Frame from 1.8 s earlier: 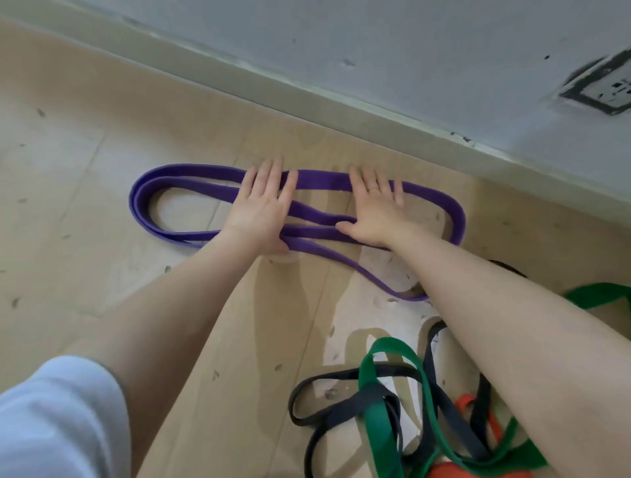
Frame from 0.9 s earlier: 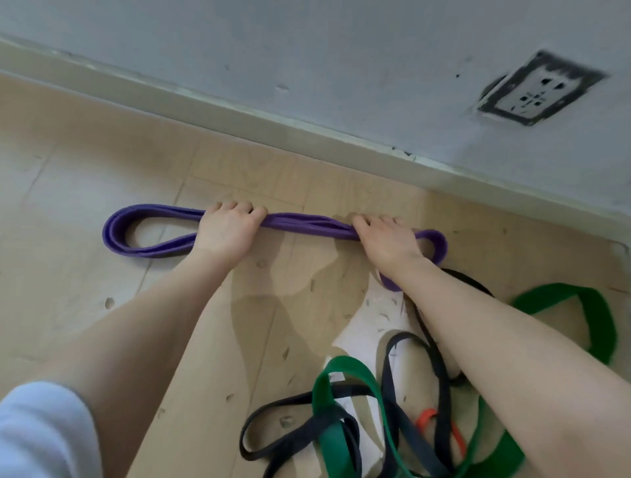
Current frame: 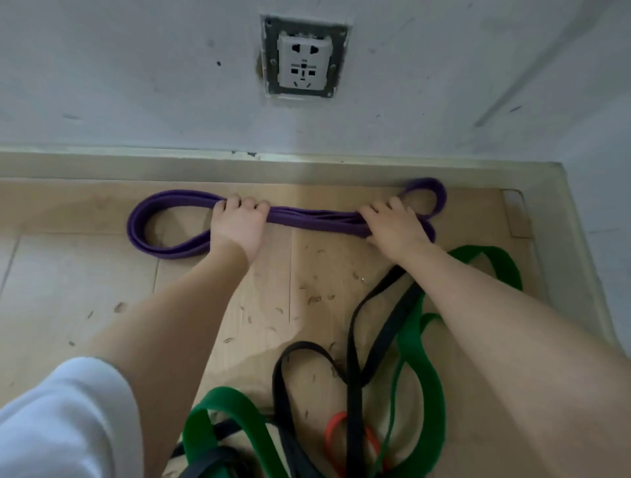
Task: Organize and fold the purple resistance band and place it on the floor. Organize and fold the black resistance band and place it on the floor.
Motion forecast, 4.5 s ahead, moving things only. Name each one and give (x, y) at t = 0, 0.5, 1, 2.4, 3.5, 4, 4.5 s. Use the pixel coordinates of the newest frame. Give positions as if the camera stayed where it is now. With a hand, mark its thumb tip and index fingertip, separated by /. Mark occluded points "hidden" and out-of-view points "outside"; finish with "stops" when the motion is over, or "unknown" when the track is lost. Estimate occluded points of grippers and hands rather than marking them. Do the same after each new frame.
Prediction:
black resistance band: (353, 375) (353, 375) (324, 352) outside outside hidden hidden
left hand: (252, 218)/(262, 197) (303, 301)/(309, 256) outside unknown
right hand: (369, 233)/(359, 206) (415, 352)/(382, 326) unknown

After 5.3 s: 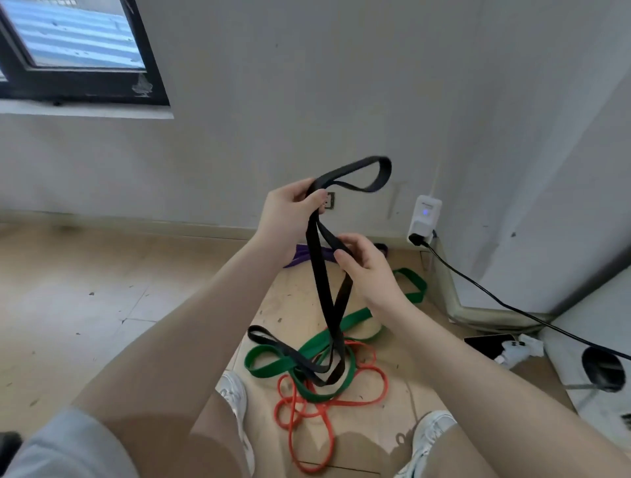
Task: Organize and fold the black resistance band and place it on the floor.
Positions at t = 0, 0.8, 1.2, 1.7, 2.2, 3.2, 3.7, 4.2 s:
black resistance band: (325, 286) (315, 284) (335, 288) (341, 265) (339, 269) (356, 248) (351, 245) (339, 245)
left hand: (322, 192)/(332, 184) (310, 197)/(318, 192) (306, 195)/(319, 215) (345, 277)/(341, 247) (347, 272)/(342, 252) (353, 251)/(353, 237) (345, 259)/(349, 256) (323, 253)/(325, 240)
right hand: (336, 251)/(330, 237) (318, 263)/(300, 259) (330, 247)/(313, 234) (376, 236)/(375, 226) (338, 286)/(339, 249) (381, 287)/(377, 267) (350, 248)/(343, 230) (376, 269)/(366, 251)

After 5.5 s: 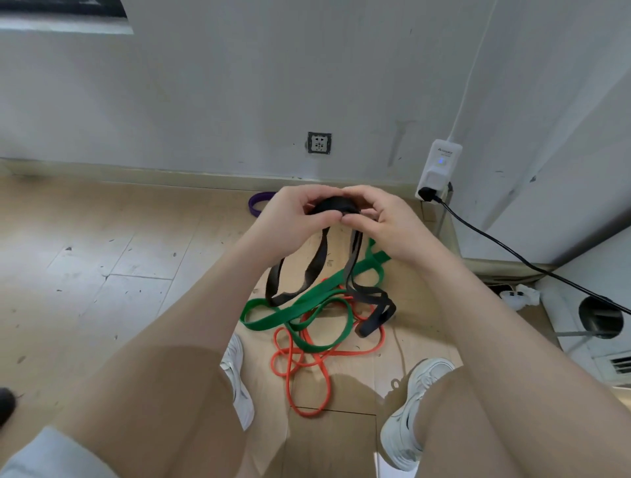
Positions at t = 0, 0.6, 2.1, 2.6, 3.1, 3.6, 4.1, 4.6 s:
black resistance band: (335, 205) (360, 228) (272, 191) (270, 198) (297, 231) (342, 168) (355, 208) (406, 116)
left hand: (340, 212)/(350, 188) (350, 209)/(362, 188) (269, 199)/(246, 174) (247, 191)/(222, 172) (267, 164)/(262, 153) (333, 172)/(347, 138) (316, 218)/(340, 192) (394, 150)/(396, 104)
right hand: (340, 215)/(332, 191) (365, 187)/(357, 166) (406, 220)/(396, 216) (407, 236)/(403, 238) (383, 285)/(384, 289) (342, 213)/(339, 183) (387, 235)/(391, 228) (400, 136)/(395, 90)

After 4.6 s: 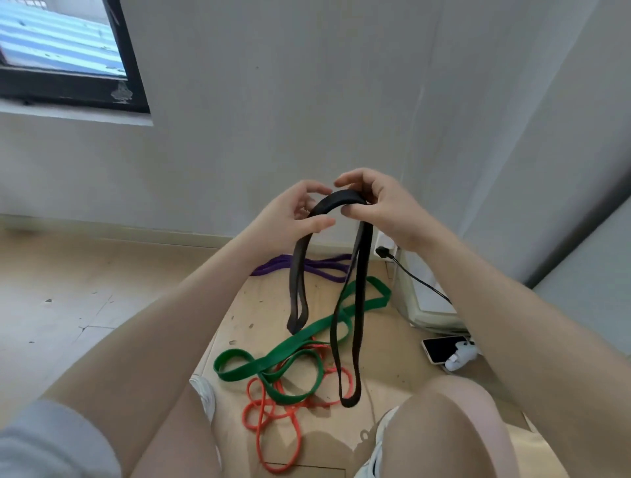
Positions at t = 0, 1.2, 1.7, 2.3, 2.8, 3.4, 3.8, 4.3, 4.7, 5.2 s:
black resistance band: (340, 199) (346, 269) (336, 291) (323, 283) (329, 299) (317, 276) (331, 282) (341, 273) (326, 271) (288, 264)
left hand: (334, 218)/(335, 193) (333, 252)/(341, 235) (335, 255)/(338, 242) (332, 248)/(337, 234) (344, 253)/(341, 237) (311, 212)/(309, 208) (303, 238)/(236, 203) (340, 270)/(345, 250) (317, 262)/(323, 248) (269, 261)/(268, 256)
right hand: (338, 210)/(333, 185) (350, 205)/(354, 188) (354, 209)/(355, 192) (336, 226)/(344, 213) (340, 238)/(345, 229) (312, 284)/(314, 261) (324, 284)/(327, 250) (339, 277)/(342, 262) (328, 285)/(328, 275) (314, 264)/(302, 251)

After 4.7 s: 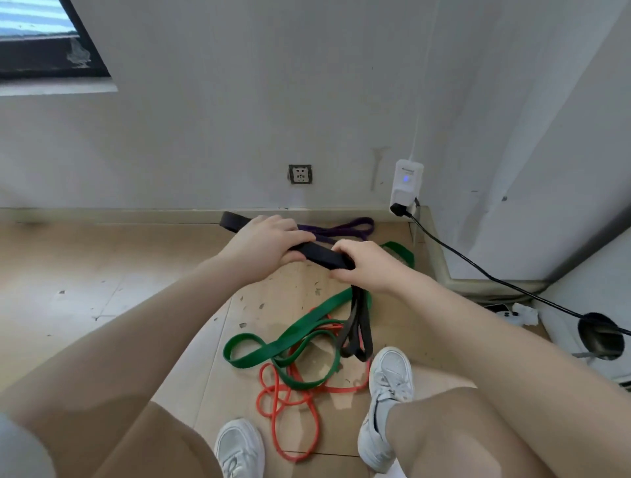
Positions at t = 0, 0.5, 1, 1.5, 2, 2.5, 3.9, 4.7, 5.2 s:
black resistance band: (323, 256) (289, 239) (284, 270) (290, 261) (284, 267) (281, 266) (288, 260) (293, 250) (294, 250)
green resistance band: (306, 325) (306, 325) (306, 325) (306, 325) (306, 325) (306, 325) (306, 325) (306, 325) (352, 295)
left hand: (309, 246)/(319, 227) (268, 238)/(266, 232) (255, 269)/(256, 264) (293, 272)/(296, 252) (306, 265)/(313, 255) (303, 272)/(306, 266) (253, 263)/(257, 255) (308, 255)/(312, 243) (324, 269)/(329, 255)
right hand: (327, 274)/(328, 260) (320, 238)/(305, 223) (307, 270)/(298, 260) (328, 265)/(336, 258) (333, 254)/(317, 243) (335, 265)/(334, 261) (306, 265)/(298, 254) (350, 257)/(346, 250) (361, 280)/(367, 282)

